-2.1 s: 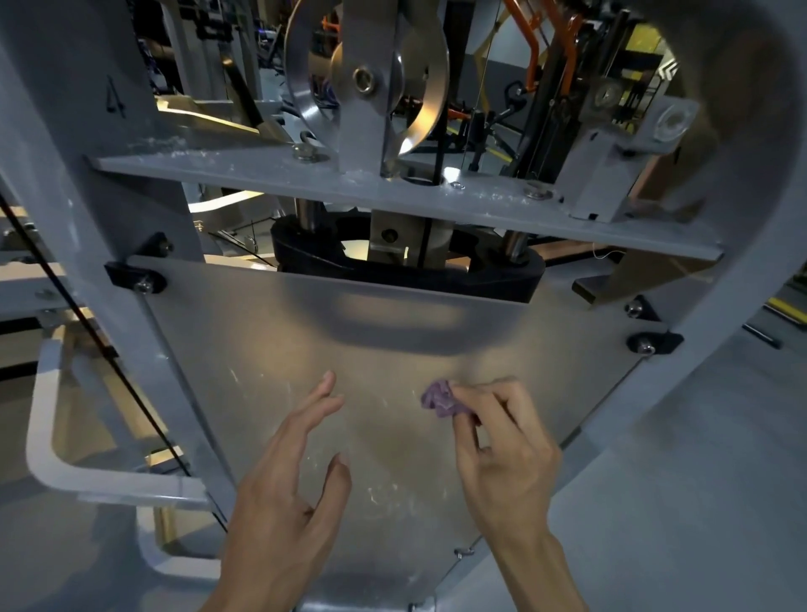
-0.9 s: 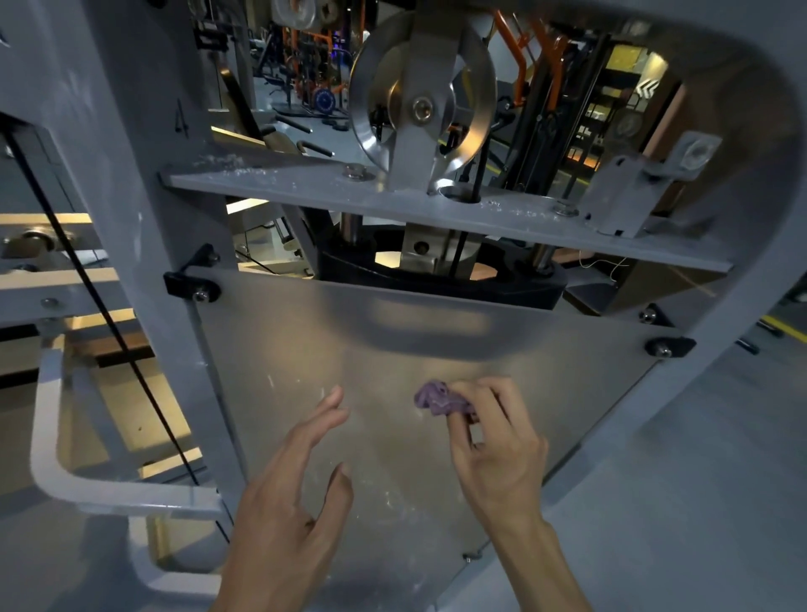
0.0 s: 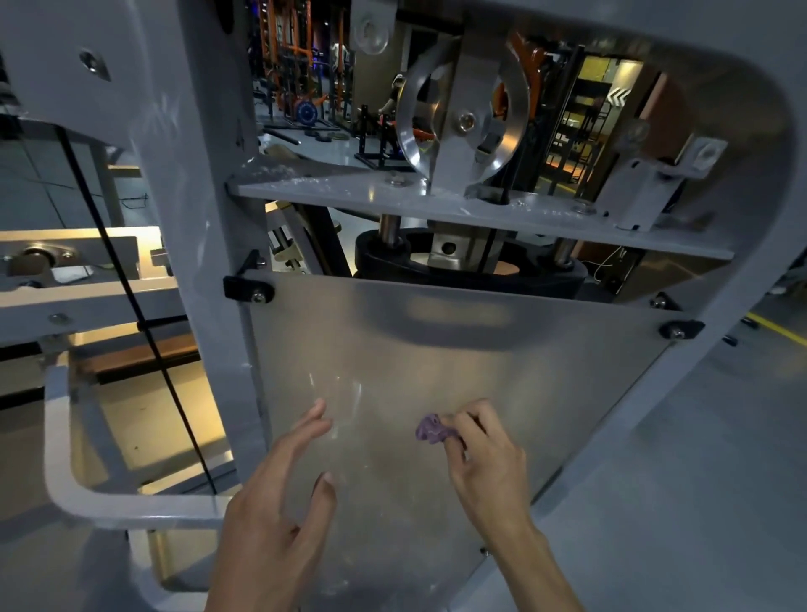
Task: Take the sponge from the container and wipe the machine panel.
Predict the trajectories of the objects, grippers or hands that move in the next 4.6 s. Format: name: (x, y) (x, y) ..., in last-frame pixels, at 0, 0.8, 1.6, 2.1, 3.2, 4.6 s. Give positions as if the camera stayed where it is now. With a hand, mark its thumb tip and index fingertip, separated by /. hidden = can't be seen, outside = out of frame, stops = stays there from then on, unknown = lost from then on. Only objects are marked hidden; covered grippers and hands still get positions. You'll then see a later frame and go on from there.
small crumpled purple sponge cloth: (434, 429) (425, 375) (401, 395) (391, 383) (366, 395) (343, 384)
left hand: (336, 483)/(341, 428) (298, 476)/(295, 415) (289, 469)/(272, 409) (281, 467)/(265, 406) (281, 465)/(266, 405) (280, 459)/(259, 401)
right hand: (451, 433)/(441, 429) (445, 383)/(446, 376) (414, 399)/(414, 397) (410, 389)/(409, 385) (382, 394)/(380, 397) (357, 386)/(359, 387)

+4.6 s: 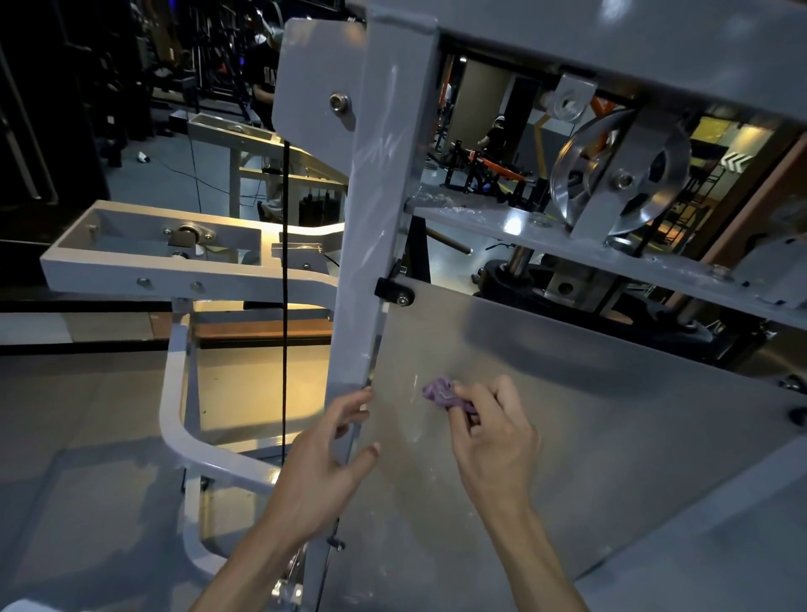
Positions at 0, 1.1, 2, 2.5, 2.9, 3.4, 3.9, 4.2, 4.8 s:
small crumpled purple sponge cloth: (443, 392) (424, 373) (388, 415) (377, 376) (390, 381) (390, 355) (403, 337) (388, 394) (418, 419)
left hand: (378, 445)/(370, 390) (371, 437)/(369, 392) (370, 439)/(371, 393) (374, 437)/(370, 392) (364, 467)/(367, 439) (362, 480)/(364, 456) (361, 496)/(364, 470) (356, 518)/(362, 496) (374, 530)/(383, 505)
right hand: (454, 398)/(459, 399) (438, 373)/(441, 381) (402, 419)/(403, 423) (395, 378)/(396, 386) (407, 381)/(410, 389) (412, 352)/(413, 362) (422, 347)/(430, 348) (404, 396)/(412, 397) (431, 426)/(435, 428)

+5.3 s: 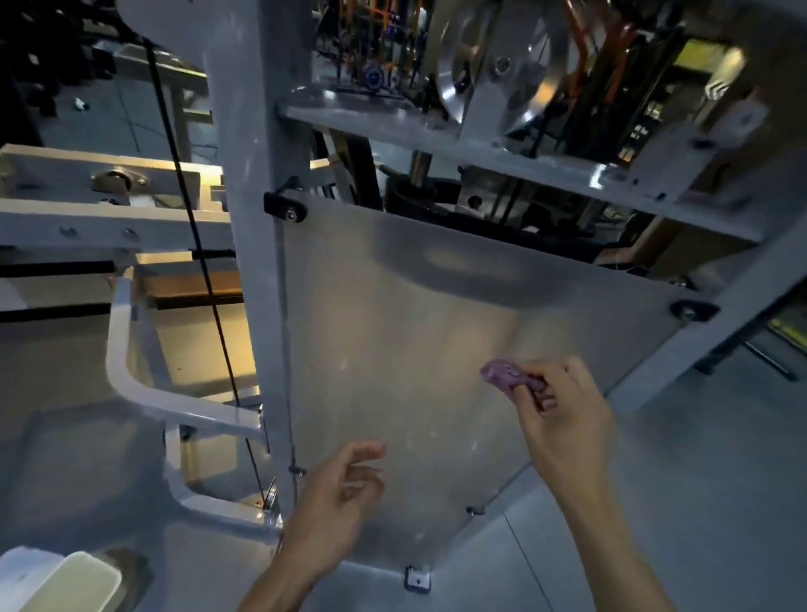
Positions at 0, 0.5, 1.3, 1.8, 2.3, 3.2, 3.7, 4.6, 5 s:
small crumpled purple sponge cloth: (504, 375) (602, 424) (574, 373) (561, 381) (547, 400) (563, 383) (548, 401) (543, 413) (540, 413)
left hand: (375, 476)/(384, 453) (455, 508)/(471, 487) (472, 486)/(487, 464) (460, 472)/(479, 445) (429, 472)/(453, 446) (501, 430)/(517, 393) (478, 420)/(510, 380) (488, 410)/(510, 380) (485, 412)/(508, 381)
right hand: (518, 382)/(516, 371) (612, 435)/(608, 423) (597, 384)/(596, 368) (590, 385)/(581, 375) (572, 413)/(563, 404) (588, 391)/(584, 385) (577, 405)/(567, 405) (563, 418)/(562, 411) (559, 424)/(558, 416)

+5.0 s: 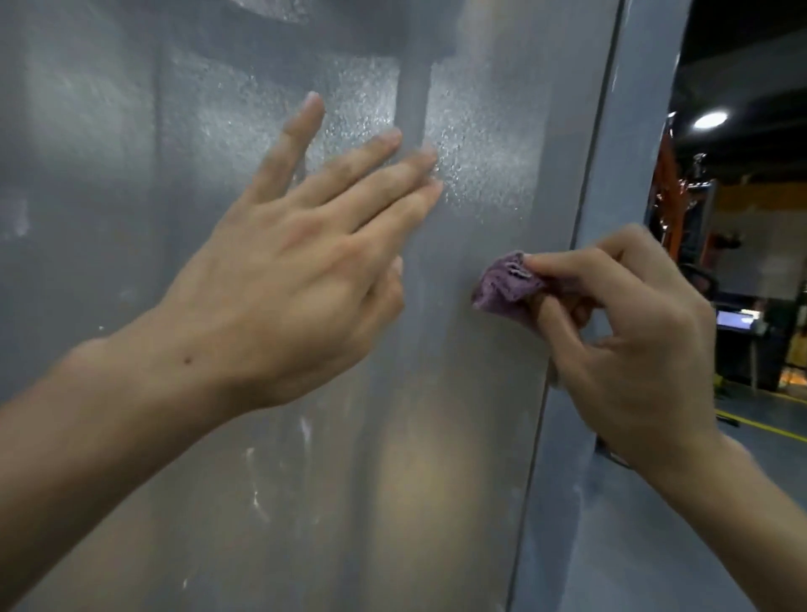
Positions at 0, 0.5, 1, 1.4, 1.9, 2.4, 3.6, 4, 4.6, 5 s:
small crumpled purple sponge cloth: (507, 286) (505, 309) (516, 261) (495, 371) (496, 397) (491, 414) (500, 279) (481, 377) (466, 230) (439, 251)
left hand: (392, 252)/(417, 176) (405, 282)/(428, 196) (384, 305)/(413, 209) (367, 337)/(408, 230) (355, 375)/(392, 282) (357, 376)/(389, 286) (362, 385)/(389, 289) (369, 391)/(393, 290) (358, 411)/(385, 299) (329, 472)/(381, 312)
right hand: (548, 289)/(537, 262) (536, 318)/(530, 286) (542, 273)/(537, 241) (520, 374)/(507, 360) (521, 385)/(499, 366) (510, 402)/(498, 393) (519, 263)/(515, 256) (506, 375)/(503, 375) (486, 220)/(475, 205) (464, 243)/(453, 235)

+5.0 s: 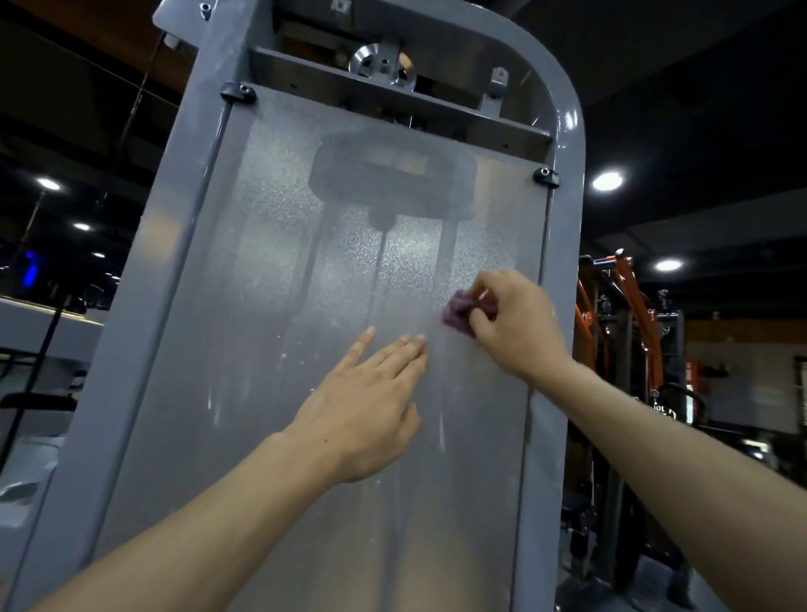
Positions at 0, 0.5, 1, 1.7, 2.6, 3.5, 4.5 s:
small crumpled purple sponge cloth: (462, 312) (441, 394) (439, 368) (428, 310) (366, 379) (381, 288) (349, 295)
left hand: (413, 400)/(431, 339) (408, 408)/(426, 350) (409, 403)/(428, 348) (328, 406)/(359, 346) (237, 372)/(278, 319) (205, 362)/(238, 320) (205, 361)/(239, 319)
right hand: (475, 309)/(470, 303) (455, 397)/(452, 390) (450, 366)/(453, 368) (446, 307)/(437, 306) (383, 379)/(380, 379) (394, 280)/(389, 279) (366, 288)/(363, 290)

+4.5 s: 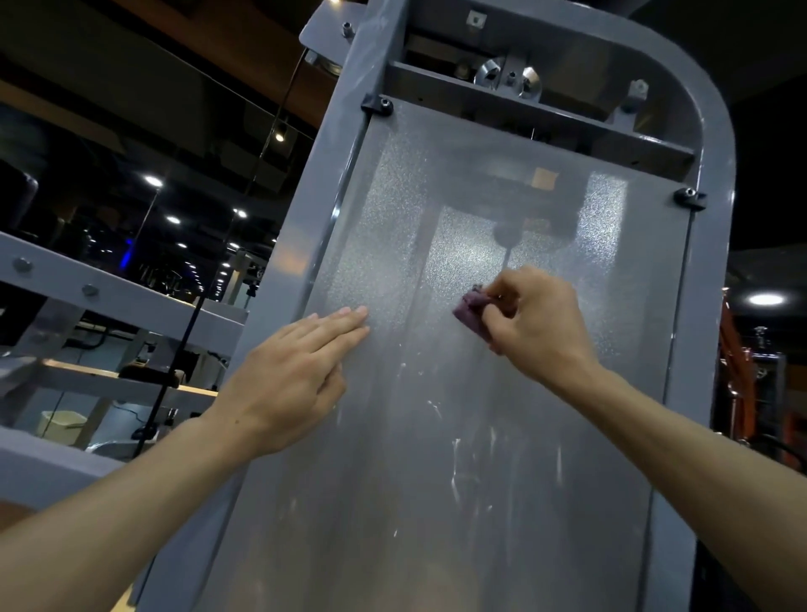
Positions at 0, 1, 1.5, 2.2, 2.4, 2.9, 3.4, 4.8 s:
small crumpled purple sponge cloth: (473, 310) (426, 309) (407, 290) (368, 287) (342, 332) (328, 307) (315, 279) (296, 367)
left hand: (338, 363)/(366, 324) (335, 368)/(365, 328) (306, 344)/(331, 303) (278, 352)/(298, 302) (279, 355)/(297, 302) (281, 355)/(296, 301) (280, 357)/(295, 306) (232, 541)/(254, 478)
right hand: (492, 304)/(489, 306) (445, 305)/(446, 308) (427, 284)/(426, 288) (386, 286)/(383, 285) (357, 332)/(351, 332) (340, 298)/(342, 300) (323, 269)/(324, 272) (290, 360)/(317, 365)

